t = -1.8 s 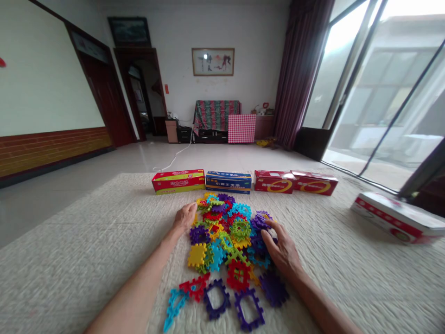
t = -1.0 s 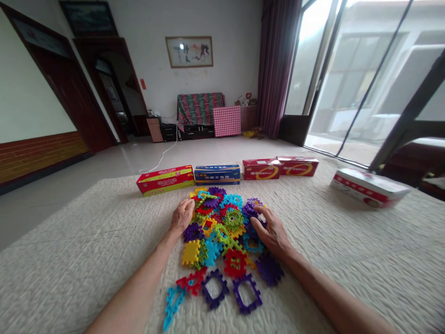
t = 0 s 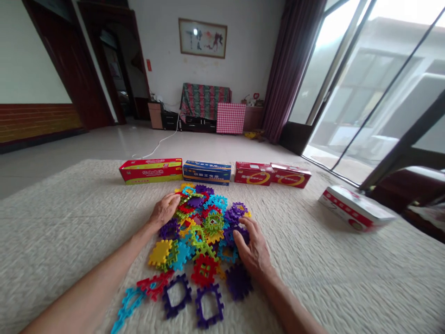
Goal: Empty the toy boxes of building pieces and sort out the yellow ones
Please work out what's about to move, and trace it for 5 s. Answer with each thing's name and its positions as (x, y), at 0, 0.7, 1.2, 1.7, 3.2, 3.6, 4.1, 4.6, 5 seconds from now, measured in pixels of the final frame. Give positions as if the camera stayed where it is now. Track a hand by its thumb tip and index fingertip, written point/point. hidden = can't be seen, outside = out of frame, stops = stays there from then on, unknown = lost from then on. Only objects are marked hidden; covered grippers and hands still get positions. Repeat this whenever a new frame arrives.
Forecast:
pile of colorful building pieces: (202, 237) (200, 245) (205, 243) (209, 241) (208, 234) (210, 233) (207, 232) (200, 234) (196, 228)
left hand: (177, 199)/(181, 198) (150, 233)/(156, 226) (167, 234)/(169, 228) (195, 268)/(186, 229) (214, 261)/(214, 239) (205, 257)/(208, 244) (221, 223)/(227, 221) (234, 219)/(235, 214) (233, 218)/(236, 212)
right hand: (238, 231)/(238, 221) (242, 233)/(242, 222) (238, 231)/(237, 220) (250, 217)/(250, 210) (254, 225)/(246, 220) (255, 224)/(249, 220) (239, 219)/(242, 207) (248, 220)/(243, 204) (252, 214)/(249, 205)

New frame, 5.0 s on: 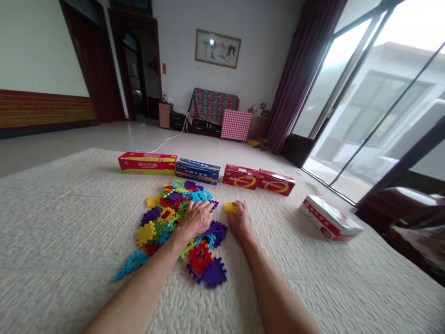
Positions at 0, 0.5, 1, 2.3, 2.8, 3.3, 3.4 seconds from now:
solid yellow square piece: (230, 207) (247, 206) (250, 205) hidden hidden (257, 190) (257, 190)
left hand: (211, 211)/(215, 207) (211, 211)/(214, 207) (207, 205)/(212, 198) (177, 207)/(179, 211) (176, 198)/(177, 203) (174, 204)/(177, 199) (174, 205)/(178, 200)
right hand: (231, 211)/(230, 203) (254, 203)/(255, 200) (251, 210)/(249, 205) (251, 212)/(244, 210) (251, 213)/(243, 210) (248, 211)/(241, 208) (249, 210)/(241, 207)

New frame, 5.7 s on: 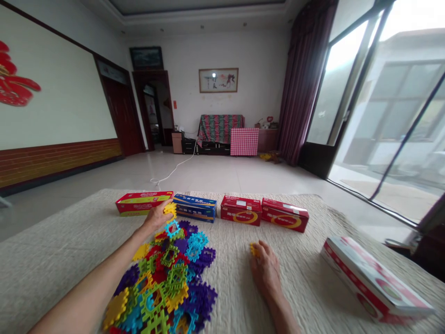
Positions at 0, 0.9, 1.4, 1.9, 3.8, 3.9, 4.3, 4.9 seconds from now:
solid yellow square piece: (254, 250) (236, 273) stops
yellow toothed piece: (170, 211) (264, 248) stops
flat yellow notched piece: (142, 251) (142, 251) hidden hidden (146, 246) (145, 246) (157, 240) (257, 255)
left hand: (171, 215)/(173, 203) (218, 232)/(218, 219) (156, 233)/(159, 227) unknown
right hand: (257, 257)/(253, 246) (251, 252)/(248, 246) (252, 253)/(253, 248) (254, 253)/(254, 247) (255, 252)/(252, 248) (253, 252)/(251, 248) (250, 263)/(246, 256) (245, 304)/(236, 287)

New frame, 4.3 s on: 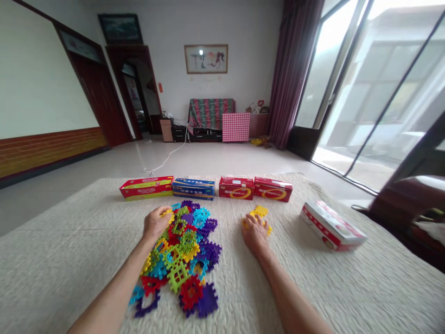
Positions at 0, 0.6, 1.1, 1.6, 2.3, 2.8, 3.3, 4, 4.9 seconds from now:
flat yellow notched piece: (168, 214) (252, 219) (252, 219) (252, 219) (252, 219) (252, 219) (252, 219) hidden hidden
yellow lattice piece: (191, 254) (191, 254) (191, 254) (191, 254) (191, 254) (191, 254) (193, 247) (247, 226) (240, 232)
yellow square frame piece: hidden hidden hidden (168, 248) (158, 242) (160, 242) (171, 248) (174, 254) (178, 235)
left hand: (170, 214)/(173, 210) (195, 221)/(200, 215) (152, 239)/(156, 234) (161, 246)/(165, 243) (153, 241)/(157, 236) (156, 239)/(161, 230) (170, 244)/(177, 233) (169, 252)/(183, 237) (176, 233)/(185, 224)
right hand: (246, 225)/(243, 222) (244, 251)/(236, 242) (244, 241)/(242, 232) (244, 241)/(242, 236) (233, 245)/(230, 239) (196, 262)/(189, 256) (199, 251)/(197, 247) (242, 227)/(249, 216) (205, 245)/(205, 236)

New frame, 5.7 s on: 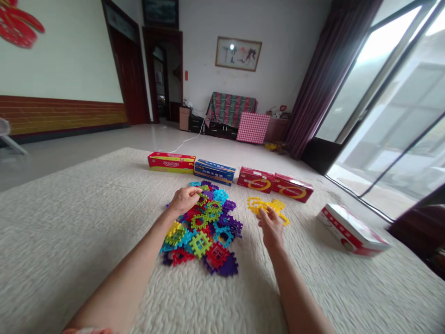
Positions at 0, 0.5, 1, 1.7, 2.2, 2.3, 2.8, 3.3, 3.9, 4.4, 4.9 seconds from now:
solid yellow toothed tile: (173, 229) (168, 230) (170, 230) (196, 219) (226, 217) (241, 211) (266, 216) stops
left hand: (197, 197)/(201, 194) (177, 223)/(179, 216) (179, 228)/(180, 221) (198, 208)/(204, 203) (212, 205)/(215, 201) (206, 200)/(209, 197) (198, 202)/(198, 196) (192, 207)/(195, 202) (190, 206)/(193, 202) (192, 206)/(194, 202) (195, 206)/(197, 202)
right hand: (260, 208)/(260, 206) (253, 214)/(255, 205) (227, 224)/(227, 215) (223, 223)/(222, 214) (225, 223)/(226, 210) (239, 216)/(242, 205) (231, 219)/(233, 212) (224, 228)/(226, 215) (227, 221)/(227, 216) (228, 213)/(230, 211) (225, 217)/(225, 211)

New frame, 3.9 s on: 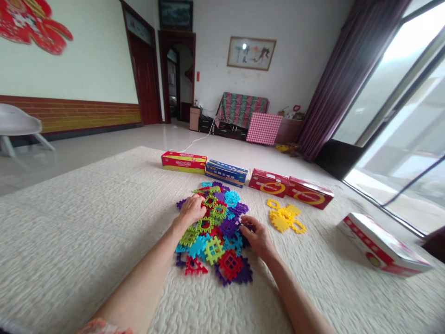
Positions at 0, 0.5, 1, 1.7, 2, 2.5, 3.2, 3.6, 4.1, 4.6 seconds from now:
pile of colorful building pieces: (216, 229) (216, 229) (216, 229) (215, 228) (215, 231) (217, 228) (219, 225) (219, 224) (222, 218) (220, 219)
left hand: (202, 207)/(205, 203) (204, 207)/(206, 203) (207, 206)/(209, 203) (210, 235)/(209, 227) (209, 275)/(212, 232) (212, 263)/(217, 233) (213, 254)/(217, 232) (211, 253)/(217, 232) (207, 247)/(218, 228) (224, 211)/(224, 195)
right hand: (240, 225)/(240, 220) (242, 216)/(243, 214) (239, 220)/(237, 214) (246, 228)/(245, 221) (236, 261)/(242, 232) (224, 292)/(228, 249) (228, 284)/(224, 256) (227, 285)/(224, 256) (233, 277)/(223, 253) (231, 224)/(230, 207)

